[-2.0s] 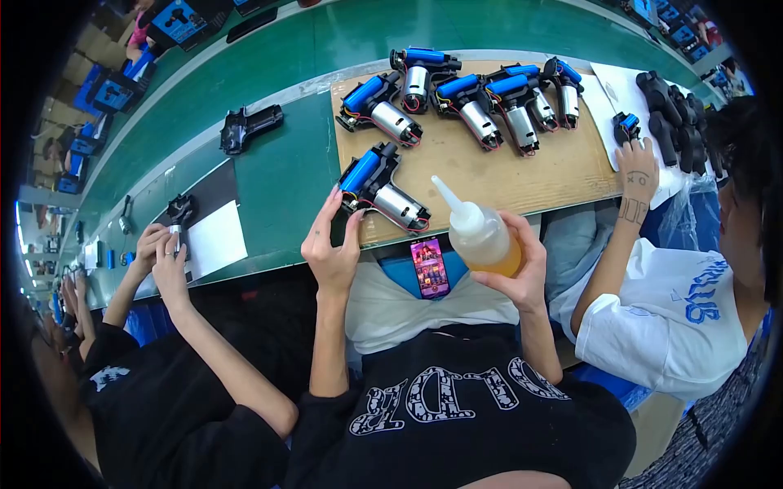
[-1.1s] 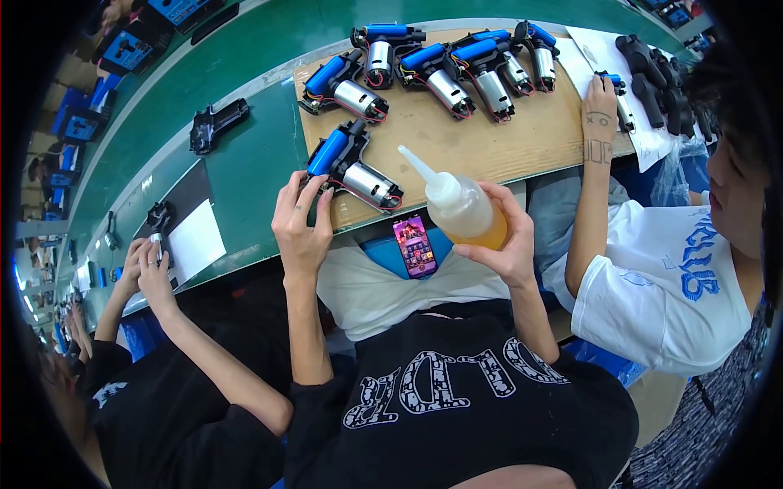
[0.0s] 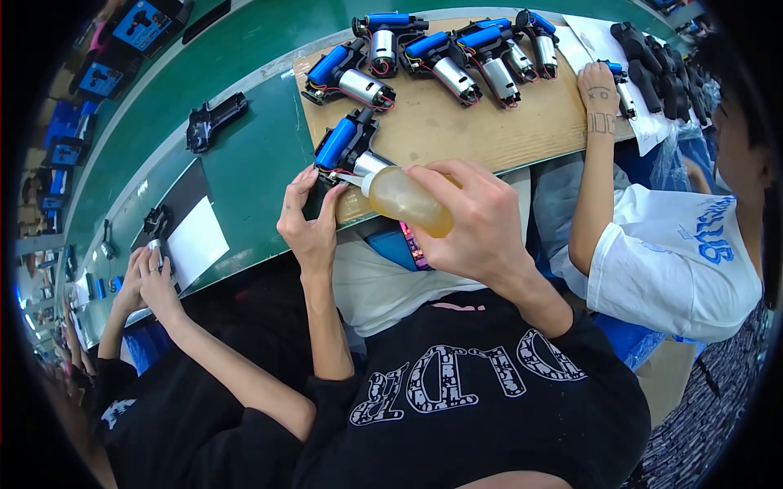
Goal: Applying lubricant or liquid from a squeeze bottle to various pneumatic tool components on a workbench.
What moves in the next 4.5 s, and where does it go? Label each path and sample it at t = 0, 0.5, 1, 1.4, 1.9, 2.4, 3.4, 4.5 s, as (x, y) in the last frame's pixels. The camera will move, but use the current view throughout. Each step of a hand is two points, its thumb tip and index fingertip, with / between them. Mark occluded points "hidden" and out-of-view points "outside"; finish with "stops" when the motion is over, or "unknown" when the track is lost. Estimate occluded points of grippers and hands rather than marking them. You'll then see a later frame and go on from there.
squeeze bottle of amber liquid: (406, 199) (416, 205) (400, 190) (420, 192) (395, 187) (390, 177) (453, 157) (509, 184)
left hand: (339, 184)/(314, 176) (339, 183)/(315, 175) (341, 185)/(317, 176) (342, 184)/(315, 156) (344, 186)/(318, 158) (343, 185)/(319, 157) (372, 185)/(396, 156) (372, 185)/(395, 161)
right hand: (420, 220)/(412, 172) (429, 227)/(429, 180) (418, 208)/(407, 163) (429, 214)/(432, 169) (412, 205)/(408, 160) (411, 195)/(403, 154) (467, 180)/(462, 135) (535, 219)/(512, 147)

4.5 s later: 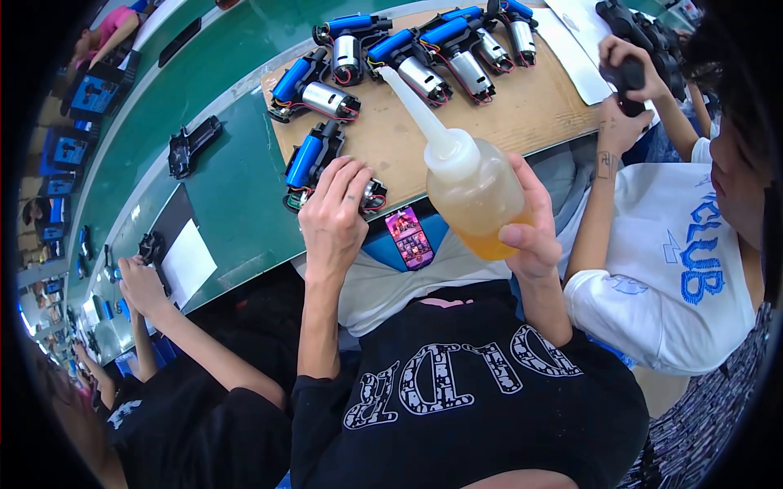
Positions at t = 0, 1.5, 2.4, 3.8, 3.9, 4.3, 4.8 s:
squeeze bottle of amber liquid: (475, 196) (558, 266) (420, 143) (416, 162) stops
motor assembly with blue battery: (325, 167) (545, 19) (553, 27) stops
left hand: (346, 197)/(366, 172) (539, 39)/(566, 40) (270, 198)/(272, 192) stops
right hand: (501, 235)/(479, 153) (560, 318)/(573, 228) (402, 183)/(425, 118) (398, 190)/(433, 136) stops

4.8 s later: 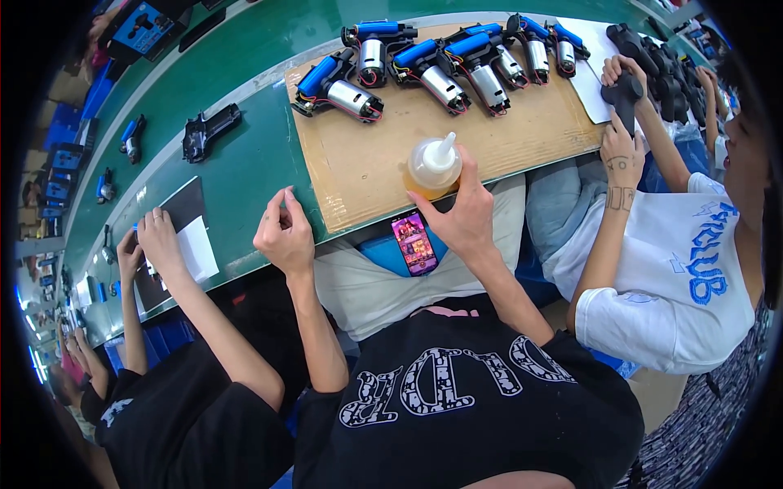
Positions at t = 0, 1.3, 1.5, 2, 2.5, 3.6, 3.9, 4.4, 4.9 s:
squeeze bottle of amber liquid: (434, 167) (433, 170) (433, 169) (436, 170) (434, 184) (427, 165) (427, 169) (431, 171) (433, 173)
motor assembly with blue battery: (132, 138) (132, 138) (132, 138) (132, 138) (200, 69) (302, 165) (324, 159) (324, 159) (338, 155)
left hand: (287, 193)/(286, 188) (287, 194)/(287, 190) (286, 194)/(285, 189) (217, 124)/(217, 117) (209, 76)/(184, 89) (324, 178)/(311, 197) (308, 188)/(270, 179) (320, 188)/(279, 178) (330, 184)/(304, 183)
right hand: (412, 192)/(452, 143) (410, 195)/(453, 147) (410, 194)/(453, 145) (413, 195)/(455, 147) (417, 203)/(449, 155) (410, 191)/(446, 144) (409, 193)/(446, 146) (413, 194)/(449, 146) (435, 202)/(460, 146)

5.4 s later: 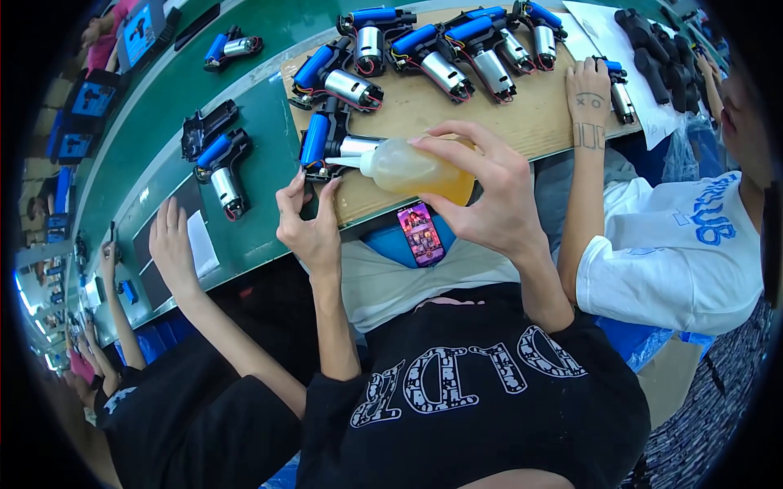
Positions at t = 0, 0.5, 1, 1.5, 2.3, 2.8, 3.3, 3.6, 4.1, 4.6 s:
squeeze bottle of amber liquid: (418, 169) (405, 171) (412, 173) (412, 172) (376, 159) (401, 143) (479, 155) (487, 200) (516, 194) (544, 182)
motor assembly with blue battery: (334, 142) (334, 142) (334, 142) (334, 142) (334, 142) (334, 142) (339, 137) (347, 149) (505, 6) (547, 27)
motor assembly with blue battery: (230, 48) (230, 48) (230, 48) (230, 48) (230, 48) (230, 48) (230, 48) (230, 48) (230, 48) outside
left hand: (331, 179)/(305, 177) (330, 183)/(303, 182) (328, 186)/(303, 187) (328, 184)/(301, 185) (332, 181)/(299, 158) (333, 181)/(298, 157) (358, 170)/(377, 141) (370, 202)/(388, 177) (485, 2)/(519, 3) outside
right hand: (432, 191)/(419, 140) (417, 185)/(404, 142) (421, 188)/(415, 145) (420, 189)/(414, 143) (392, 172)/(378, 134) (409, 157)/(410, 114) (492, 181)/(484, 125) (503, 232)/(492, 160) (530, 224)/(516, 153) (551, 207)/(550, 157)

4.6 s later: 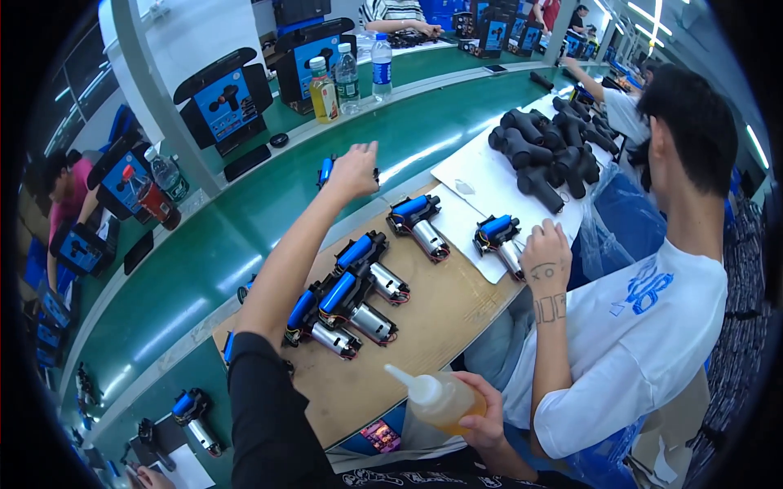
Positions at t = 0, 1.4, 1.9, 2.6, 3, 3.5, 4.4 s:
squeeze bottle of amber liquid: (445, 401) (401, 420) (369, 417) (374, 433) (373, 432) (367, 436) (337, 451)
motor assembly with blue battery: (333, 174) (276, 401) (276, 401) (267, 411) (265, 418) (274, 426) (259, 445)
left hand: (375, 178)/(382, 160) (274, 435)/(256, 412) (266, 431)/(243, 422) (265, 428)/(246, 423) (262, 426)/(243, 421) (281, 429)/(259, 425) unknown
right hand: (454, 422)/(449, 372) (418, 439)/(406, 390) (384, 439)/(375, 389) (388, 456)/(378, 402) (385, 455)/(377, 402) (376, 455)/(370, 414) (347, 460)/(337, 435)

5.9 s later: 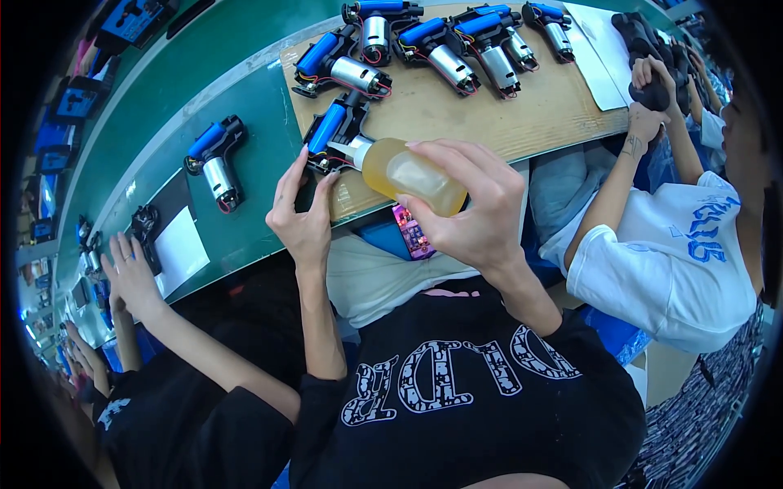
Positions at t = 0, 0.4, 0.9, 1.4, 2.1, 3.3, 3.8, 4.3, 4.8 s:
squeeze bottle of amber liquid: (410, 175) (388, 181) (399, 186) (392, 146) (454, 121) (591, 242) (550, 185) (491, 190) (488, 196)
motor assembly with blue battery: (341, 132) (341, 132) (341, 132) (341, 132) (352, 145) (546, 30) stops
left hand: (332, 177)/(305, 151) (332, 178)/(305, 152) (326, 176)/(306, 147) (320, 173)/(295, 145) (396, 154)/(399, 133) (540, 42)/(550, 45) (311, 117)/(314, 105) (300, 167)/(307, 160) (290, 167)/(300, 160)
right hand: (414, 193)/(417, 149) (399, 201)/(390, 153) (403, 203)/(403, 159) (395, 160)/(407, 115) (481, 133)/(461, 111) (605, 282)/(592, 204) (562, 235)/(545, 148) (496, 242)/(494, 154) (488, 252)/(495, 157)

